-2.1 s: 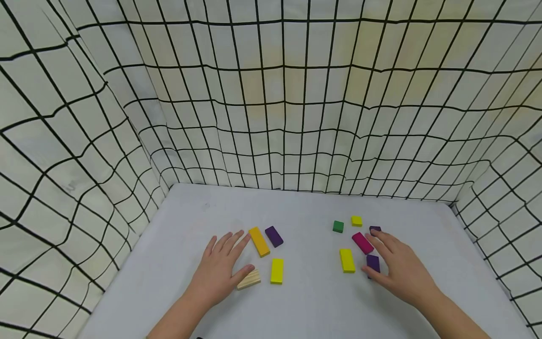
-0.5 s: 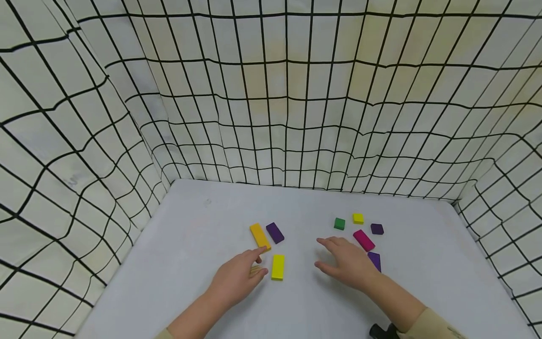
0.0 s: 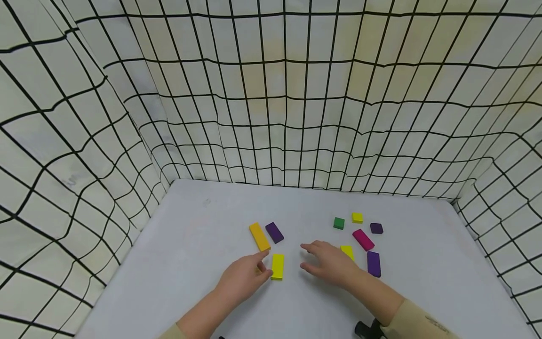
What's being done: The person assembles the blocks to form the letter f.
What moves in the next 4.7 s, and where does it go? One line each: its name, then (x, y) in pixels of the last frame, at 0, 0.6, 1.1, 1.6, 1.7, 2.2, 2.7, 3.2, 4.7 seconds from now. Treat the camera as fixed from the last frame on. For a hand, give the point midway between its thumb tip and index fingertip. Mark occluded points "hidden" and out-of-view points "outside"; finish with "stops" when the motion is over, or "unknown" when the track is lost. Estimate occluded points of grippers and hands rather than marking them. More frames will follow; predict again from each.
yellow rectangular block: (278, 266) (278, 266) (277, 267) (278, 266) (278, 266) (279, 268) (287, 270) (302, 272) (308, 278)
left hand: (261, 263) (265, 270) (265, 268) (265, 267) (265, 267) (266, 267) (273, 267) (288, 270) (295, 278)
right hand: (290, 256) (277, 262) (273, 261) (273, 261) (272, 262) (273, 261) (280, 262) (294, 264) (298, 273)

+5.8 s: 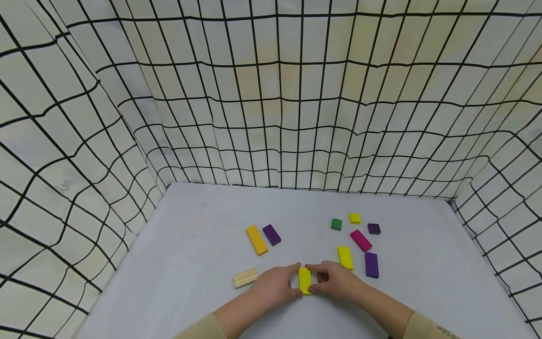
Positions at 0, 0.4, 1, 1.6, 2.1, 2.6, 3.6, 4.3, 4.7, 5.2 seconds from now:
long orange block: (257, 240) (257, 240) (257, 240) (257, 240) (257, 240) (258, 240) (257, 240) (259, 239) (259, 237) (271, 228)
left hand: (292, 279) (284, 268) (254, 241) (244, 234) (244, 234) (246, 235) (246, 237) (247, 235) (248, 231) (261, 223)

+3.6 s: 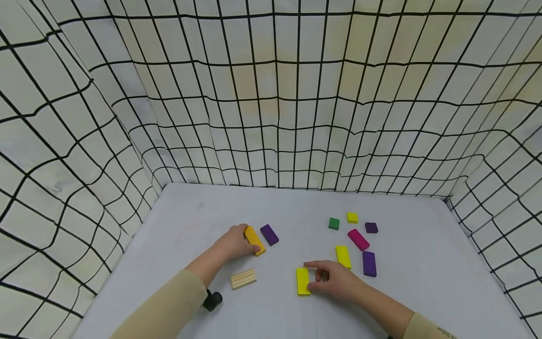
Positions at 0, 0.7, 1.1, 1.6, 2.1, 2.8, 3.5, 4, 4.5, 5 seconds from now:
long orange block: (255, 240) (256, 239) (256, 237) (269, 229) (287, 234) (300, 248) (301, 252) stops
left hand: (243, 237) (245, 235) (245, 232) (258, 223) (276, 226) (289, 238) (290, 245) stops

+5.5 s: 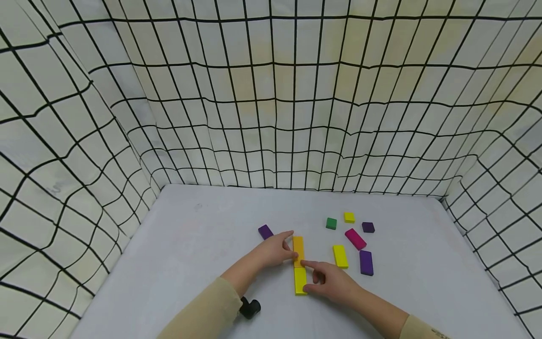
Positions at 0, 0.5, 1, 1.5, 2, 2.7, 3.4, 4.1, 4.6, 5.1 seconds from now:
striped natural wood block: (244, 278) (244, 278) (244, 278) (244, 278) (244, 278) (247, 276) (249, 275) (256, 248) (279, 230) (295, 220)
left hand: (286, 243) (275, 246) (255, 255) (239, 266) (237, 274) (240, 275) (241, 271) (251, 242) (270, 224) (285, 213)

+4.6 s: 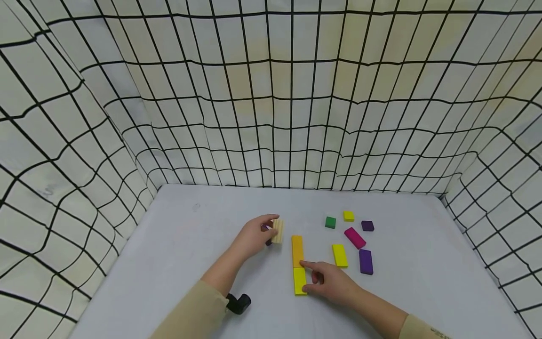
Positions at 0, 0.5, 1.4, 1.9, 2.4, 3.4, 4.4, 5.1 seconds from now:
striped natural wood block: (277, 231) (293, 220) (297, 223) (296, 225) (296, 227) stops
left hand: (268, 224) (283, 213) (286, 218) (286, 222) (285, 223) (285, 225) (284, 223) (276, 214)

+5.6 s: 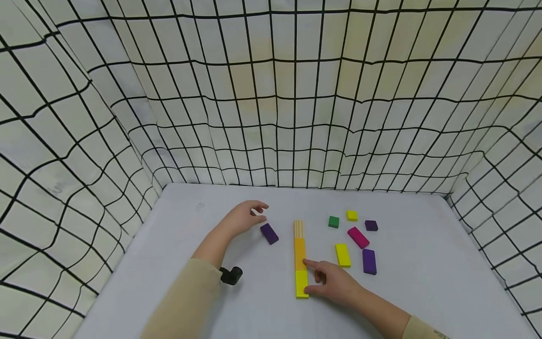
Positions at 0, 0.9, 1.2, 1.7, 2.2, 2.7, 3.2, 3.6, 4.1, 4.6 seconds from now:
purple rectangular block: (269, 234) (269, 233) (269, 234) (270, 232) (274, 227) (277, 224) (280, 225) stops
left hand: (257, 213) (257, 229) (259, 233) (261, 231) (262, 225) (263, 222) (267, 223) stops

